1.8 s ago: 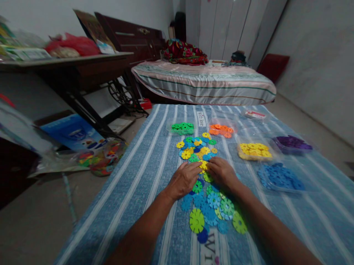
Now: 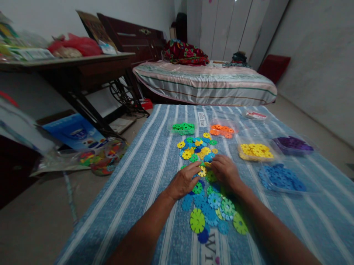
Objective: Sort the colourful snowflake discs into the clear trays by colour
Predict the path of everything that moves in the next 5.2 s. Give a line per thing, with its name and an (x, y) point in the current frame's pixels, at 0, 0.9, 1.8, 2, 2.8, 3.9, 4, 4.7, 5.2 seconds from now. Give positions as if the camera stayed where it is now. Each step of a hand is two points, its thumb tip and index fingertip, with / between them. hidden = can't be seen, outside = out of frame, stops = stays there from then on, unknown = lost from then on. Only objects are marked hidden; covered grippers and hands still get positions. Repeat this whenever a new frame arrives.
yellow snowflake disc: (202, 172) (201, 172) (208, 165) (233, 145) hidden hidden hidden hidden hidden
left hand: (198, 178)/(204, 172) (198, 178)/(204, 171) (198, 178)/(204, 166) (198, 178)/(204, 168) (196, 175)/(202, 169) (180, 163)/(181, 162) (178, 165)/(179, 164) (202, 147)/(204, 141) (212, 144)/(209, 141)
right hand: (212, 165)/(209, 167) (202, 177)/(201, 171) (213, 165)/(209, 168) (240, 149)/(236, 151) (208, 172)/(206, 168) (224, 157)/(222, 161) stops

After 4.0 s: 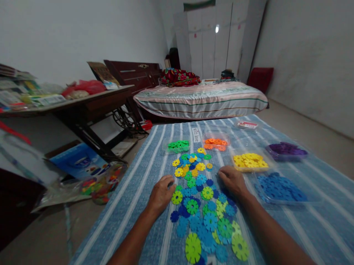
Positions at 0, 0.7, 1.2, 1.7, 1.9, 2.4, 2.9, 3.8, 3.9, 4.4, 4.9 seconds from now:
left hand: (174, 185)/(176, 184) (198, 163)/(200, 156) (208, 159)/(205, 156) (201, 188)/(206, 182) (197, 192)/(202, 189) (198, 191)/(200, 188) (206, 168)/(205, 176) (185, 175)/(184, 168) (185, 178)/(182, 170) (198, 191)/(199, 181) (189, 190)/(191, 187)

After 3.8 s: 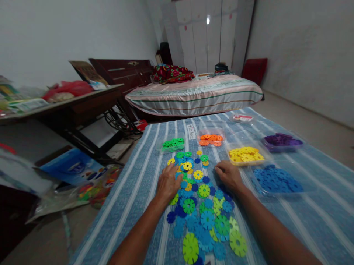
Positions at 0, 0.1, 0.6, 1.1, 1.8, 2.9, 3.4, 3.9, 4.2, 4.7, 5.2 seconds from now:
small amber snowflake disc: hidden hidden hidden hidden hidden (170, 202) (172, 203) (171, 206) (182, 200) (210, 166) hidden
left hand: (181, 175)/(179, 168) (181, 177)/(178, 169) (194, 190)/(195, 180) (186, 190)/(187, 186) (178, 185)/(176, 180) (169, 185)/(169, 183) (171, 204)/(169, 204) (175, 202)/(172, 203) (180, 200)/(178, 202) (175, 188)/(177, 189) (186, 193)/(186, 184)
right hand: (216, 168)/(215, 172) (217, 168)/(215, 172) (217, 168)/(216, 173) (217, 169)/(216, 173) (218, 169)/(217, 173) (218, 171)/(218, 175) (217, 172)/(218, 175) (206, 180)/(208, 183) (182, 203)/(181, 205) (215, 169)/(215, 170) (199, 183)/(202, 181)

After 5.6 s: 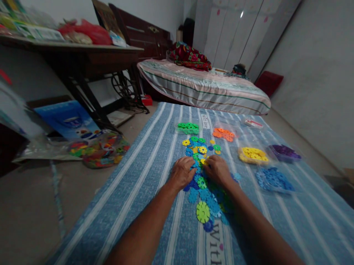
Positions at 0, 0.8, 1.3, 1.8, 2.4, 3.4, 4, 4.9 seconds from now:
small amber snowflake disc: (208, 172) (208, 172) (208, 172) (208, 172) (210, 171) (251, 148) hidden hidden
left hand: (195, 169)/(196, 165) (191, 164)/(193, 163) (190, 164)/(193, 164) (195, 168)/(198, 165) (195, 169)/(198, 165) (195, 164)/(196, 166) (201, 167)/(203, 167) (186, 158)/(188, 158)
right hand: (205, 164)/(206, 167) (229, 155)/(227, 155) (204, 166)/(206, 169) (223, 155)/(222, 159) (210, 172)/(209, 171) (247, 149)/(245, 148) (207, 168)/(205, 170) (209, 162)/(213, 162)

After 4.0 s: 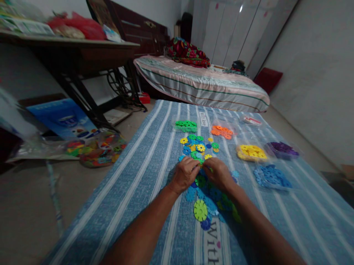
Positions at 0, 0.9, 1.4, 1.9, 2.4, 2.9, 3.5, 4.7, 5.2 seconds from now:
yellow snowflake disc: (208, 157) (208, 158) (210, 158) (251, 146) hidden hidden hidden hidden hidden
yellow snowflake disc: (201, 148) (201, 148) (201, 148) (201, 148) (201, 148) (201, 148) (201, 148) (200, 151) (200, 155)
left hand: (199, 166)/(201, 166) (184, 157)/(186, 156) (184, 157)/(186, 156) (184, 157)/(186, 156) (185, 156)/(185, 156) (184, 154)/(182, 153) (186, 157)/(184, 157) (202, 165)/(202, 156) (200, 158)/(200, 160)
right hand: (205, 166)/(203, 169) (206, 161)/(211, 160) (211, 157)/(211, 162) (247, 144)/(245, 145) (216, 166)/(214, 163) (220, 165)/(214, 168) (224, 165)/(217, 170) stops

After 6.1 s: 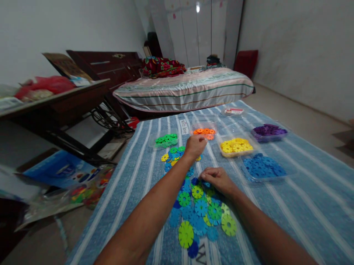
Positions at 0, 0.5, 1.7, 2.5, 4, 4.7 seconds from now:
small amber snowflake disc: (198, 158) (199, 160) hidden (184, 164) hidden hidden
small amber snowflake disc: (193, 148) (193, 148) (193, 148) (193, 148) (191, 145) (205, 135)
left hand: (206, 142)/(208, 144) (200, 160)/(198, 158) (186, 164)/(188, 163) (184, 167)/(182, 167) (192, 148)/(191, 147) (206, 138)/(207, 140)

